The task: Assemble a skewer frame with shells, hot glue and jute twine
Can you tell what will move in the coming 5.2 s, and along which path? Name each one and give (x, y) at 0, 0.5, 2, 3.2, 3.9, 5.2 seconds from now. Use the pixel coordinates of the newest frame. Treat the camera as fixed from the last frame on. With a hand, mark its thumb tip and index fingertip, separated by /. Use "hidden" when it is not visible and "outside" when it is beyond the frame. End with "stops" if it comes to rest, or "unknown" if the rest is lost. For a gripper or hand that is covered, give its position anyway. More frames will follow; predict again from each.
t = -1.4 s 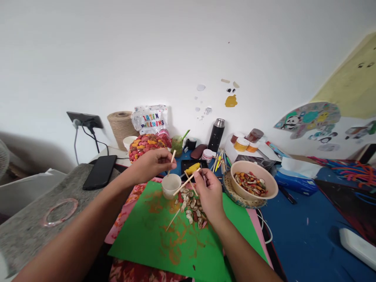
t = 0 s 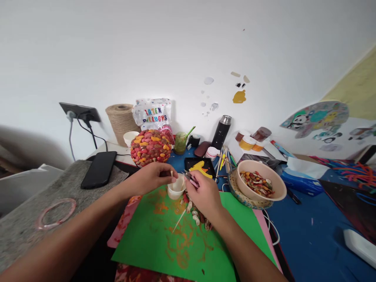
small pink-handled cutters: (192, 181) (196, 180) (202, 176) (195, 177) (196, 180) (196, 181)
left hand: (178, 180)/(176, 181) (180, 180)/(176, 183) (176, 175)/(174, 176) stops
right hand: (186, 178)/(186, 179) (189, 179)/(189, 181) (195, 173)/(192, 168) (188, 175)/(186, 178) (188, 177)/(187, 181) (188, 178)/(186, 181)

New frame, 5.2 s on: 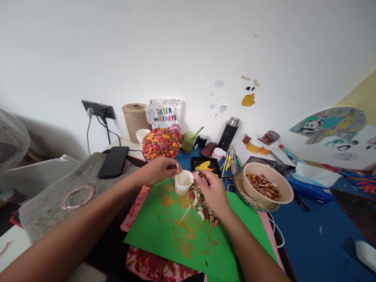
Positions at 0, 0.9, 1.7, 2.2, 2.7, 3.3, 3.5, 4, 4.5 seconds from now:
short wooden stick: hidden hidden hidden hidden hidden hidden hidden (194, 176) (199, 183)
small pink-handled cutters: (203, 178) (203, 177) (202, 177) (202, 177) (202, 177) (202, 177) (202, 177) (204, 177) (215, 171)
right hand: (195, 175)/(193, 177) (196, 175)/(193, 177) (195, 175)/(194, 178) (195, 174)/(194, 179) (195, 175)/(194, 179) (195, 175)/(194, 179) (195, 175)/(194, 179) (196, 174)/(194, 177) (209, 168)/(204, 173)

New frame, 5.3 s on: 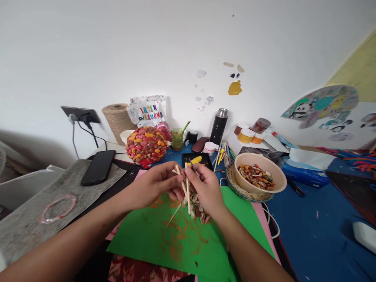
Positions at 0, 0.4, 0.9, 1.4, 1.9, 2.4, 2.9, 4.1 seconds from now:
short wooden stick: (182, 180) (179, 182) (175, 200) (189, 175) (190, 171) (181, 177) (184, 170) (176, 180)
short wooden stick: (188, 190) (179, 188) (174, 198) (191, 170) (192, 167) (183, 177) (187, 170) (178, 180)
small pink-handled cutters: (194, 170) (193, 169) (190, 171) (209, 161) (210, 158) (204, 163) (208, 160) (203, 161)
left hand: (188, 176)/(183, 182) (184, 172)/(188, 166) (183, 179)/(188, 159) (184, 180)/(191, 165) (186, 178)/(186, 174) (186, 175)/(189, 176) (186, 178)/(182, 188) (182, 180)/(182, 192)
right hand: (185, 168)/(185, 176) (185, 168)/(185, 176) (182, 170)/(185, 180) (202, 157)/(204, 171) (203, 156)/(208, 172) (195, 161)/(197, 171) (203, 158)/(204, 174) (197, 160)/(200, 174)

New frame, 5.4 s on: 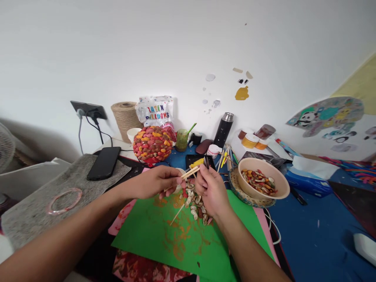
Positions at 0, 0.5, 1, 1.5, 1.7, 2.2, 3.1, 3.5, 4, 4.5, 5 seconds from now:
short wooden stick: (186, 174) (188, 176) (189, 176) (190, 170) (191, 169) (189, 170) (188, 166) (183, 157) (183, 157) (184, 158) (185, 160)
short wooden stick: (189, 175) (190, 177) (192, 175) (193, 174) (193, 175) (192, 174) (191, 171) (187, 161) (187, 161) (188, 162) (189, 163)
small pink-handled cutters: (206, 163) (209, 164) (211, 163) (212, 163) (213, 163) (210, 164) (208, 170) (208, 168) (206, 169) (205, 170) (204, 171)
left hand: (188, 180)/(183, 189) (189, 180)/(183, 191) (186, 181)/(183, 186) (190, 175)/(183, 187) (189, 173)/(185, 185) (187, 174)/(186, 185) (184, 171)/(183, 182) (178, 163)/(178, 173) (180, 163)/(180, 173) (181, 164)/(178, 175) (181, 165)/(177, 176)
right hand: (202, 163)/(204, 179) (201, 163)/(206, 178) (203, 163)/(201, 172) (207, 161)/(202, 173) (209, 161)/(200, 171) (209, 162)/(195, 171) (212, 159)/(196, 171) (212, 158)/(197, 168) (212, 160)/(197, 172) (210, 161)/(197, 173) (208, 162)/(195, 174)

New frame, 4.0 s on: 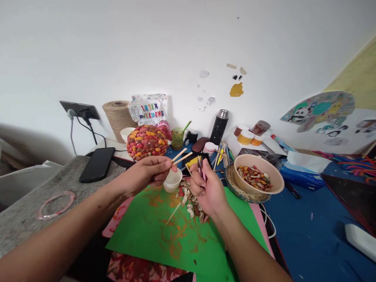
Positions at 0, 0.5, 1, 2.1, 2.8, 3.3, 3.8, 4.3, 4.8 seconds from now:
left hand: (174, 162)/(174, 172) (175, 163)/(172, 174) (175, 164)/(171, 175) (177, 166)/(167, 178) (177, 166)/(169, 177) (177, 167)/(166, 178) (178, 167)/(170, 178) (177, 166)/(174, 175) (179, 167)/(176, 177)
right hand: (206, 158)/(192, 170) (204, 158)/(192, 171) (202, 159)/(190, 173) (201, 160)/(189, 174) (202, 160)/(187, 175) (201, 160)/(185, 176) (203, 158)/(188, 173) stops

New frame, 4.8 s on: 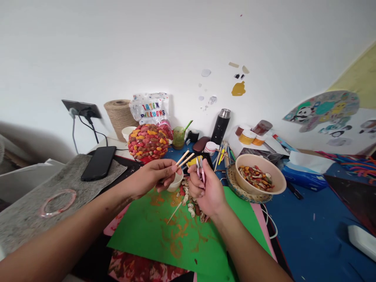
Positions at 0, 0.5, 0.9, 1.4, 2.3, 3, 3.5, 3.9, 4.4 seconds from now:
short wooden stick: (182, 159) (183, 160) (183, 161) (183, 160) (185, 167) stops
short wooden stick: (186, 161) (186, 162) (187, 163) (187, 163) (189, 170) stops
left hand: (180, 166)/(177, 176) (182, 167)/(178, 177) (182, 168)/(177, 178) (182, 169)/(178, 178) (186, 174)/(176, 185) (182, 174)/(175, 184) stops

